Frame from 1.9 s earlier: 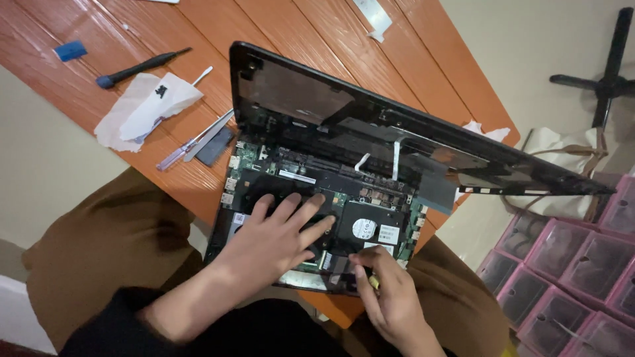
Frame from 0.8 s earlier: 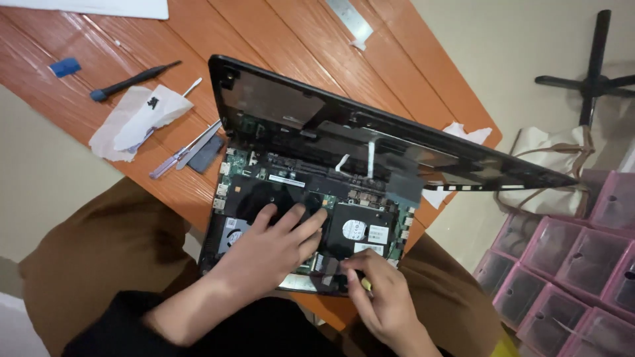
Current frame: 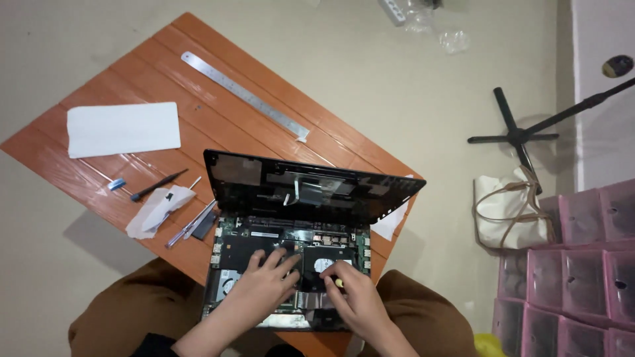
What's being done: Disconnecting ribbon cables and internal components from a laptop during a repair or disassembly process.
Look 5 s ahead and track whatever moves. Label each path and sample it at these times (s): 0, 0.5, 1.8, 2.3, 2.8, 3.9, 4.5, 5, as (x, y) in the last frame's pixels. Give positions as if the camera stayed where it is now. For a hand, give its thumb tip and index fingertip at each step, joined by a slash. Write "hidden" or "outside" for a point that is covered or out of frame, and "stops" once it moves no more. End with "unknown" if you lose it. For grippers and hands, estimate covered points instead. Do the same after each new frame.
small black screwdriver with yellow cap: (335, 280) (333, 277) (341, 276) (328, 281) (326, 280) (337, 270) (341, 262) (335, 270)
left hand: (292, 292)/(292, 278) (278, 279)/(302, 264) (274, 273)/(280, 248) (288, 291)/(292, 257) (295, 298)/(295, 263) (298, 298)/(296, 265) (298, 301)/(300, 264) (299, 299)/(297, 271)
right hand: (326, 277)/(322, 279) (322, 274)/(319, 276) (329, 274)/(327, 269) (319, 280)/(311, 272) (319, 279)/(313, 273) (327, 264)/(325, 267) (331, 257)/(328, 262) (325, 269)/(320, 263)

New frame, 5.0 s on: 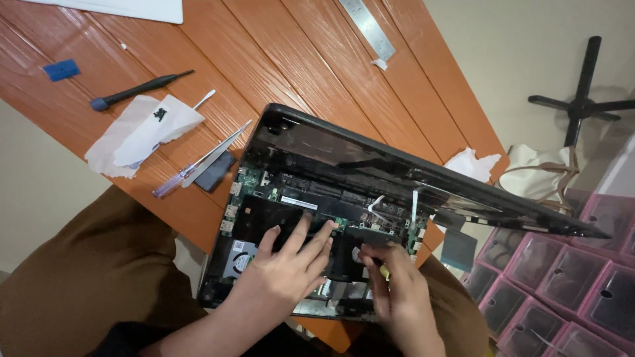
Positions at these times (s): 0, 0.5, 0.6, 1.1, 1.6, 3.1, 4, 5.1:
small black screwdriver with yellow cap: (381, 268) (391, 255) (388, 259) hidden hidden hidden hidden hidden
left hand: (322, 280)/(325, 245) (304, 272)/(332, 242) (292, 276)/(331, 242) (305, 278)/(332, 242) (307, 277)/(333, 240) stops
right hand: (367, 262)/(362, 251) (374, 260)/(372, 244) (374, 260)/(378, 241) (382, 255)/(396, 256) (373, 251)/(370, 229) (380, 252)/(376, 237) (381, 252)/(380, 237) (388, 262)/(359, 235)

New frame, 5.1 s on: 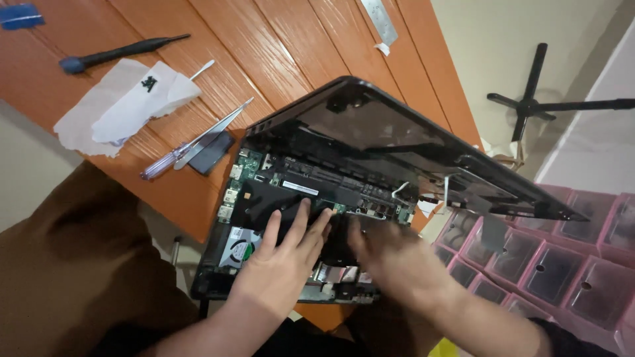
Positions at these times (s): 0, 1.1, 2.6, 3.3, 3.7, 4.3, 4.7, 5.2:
right hand: (382, 246)/(354, 221) (361, 222)/(365, 237) (375, 234)/(364, 228) (354, 218)/(356, 245) (357, 220)/(362, 245) stops

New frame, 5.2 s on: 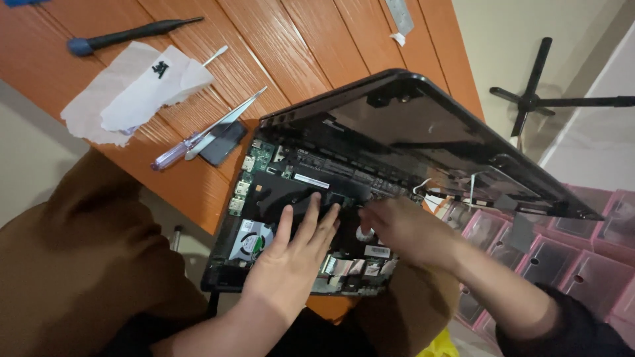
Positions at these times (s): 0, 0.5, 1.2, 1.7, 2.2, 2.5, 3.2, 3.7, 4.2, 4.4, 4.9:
small black screwdriver with yellow cap: hidden hidden hidden hidden (412, 248) (413, 249) (418, 240) (421, 235) (429, 234) (430, 234) hidden
left hand: (311, 260)/(337, 223) (307, 262)/(324, 227) (312, 269)/(339, 222) (327, 269)/(350, 224) (343, 270)/(354, 232) (347, 268)/(346, 242) (349, 296)/(365, 253) (346, 314)/(355, 260) (340, 314)/(350, 258) (341, 312)/(350, 256) (338, 309)/(352, 256)
right hand: (364, 212)/(367, 237) (374, 225)/(368, 224) (384, 240)/(366, 248) (411, 263)/(399, 256) (412, 252)/(400, 236) (409, 251)/(403, 239) (373, 251)/(381, 232) (387, 239)/(386, 230) (390, 234)/(388, 226) (390, 234)/(389, 223) (389, 237)/(386, 221)

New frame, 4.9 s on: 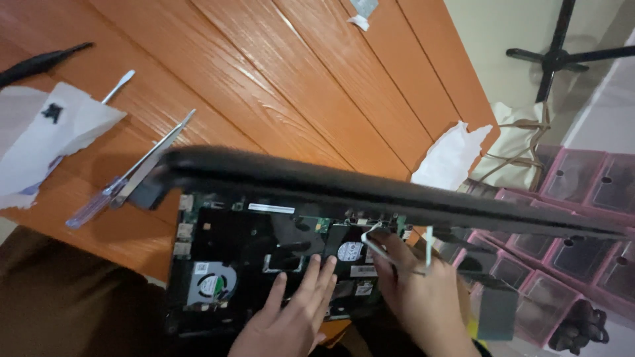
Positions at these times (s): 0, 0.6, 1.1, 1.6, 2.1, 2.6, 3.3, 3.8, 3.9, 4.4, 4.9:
left hand: (329, 335)/(338, 277) (323, 336)/(340, 283) (319, 326)/(338, 282) (323, 323)/(338, 283) (324, 335)/(340, 290) (326, 341)/(344, 297) (321, 342)/(341, 296) (326, 345)/(340, 297) (325, 345)/(340, 298) (324, 346)/(342, 299) (319, 341)/(336, 294)
right hand: (379, 253)/(375, 235) (375, 236)/(376, 229) (390, 247)/(367, 225) (380, 238)/(379, 226) (379, 233)/(366, 241) (381, 228)/(385, 238) (388, 236)/(386, 242) (372, 222)/(374, 242) (372, 223)/(374, 244) (398, 237)/(388, 232) (381, 235)/(382, 242)

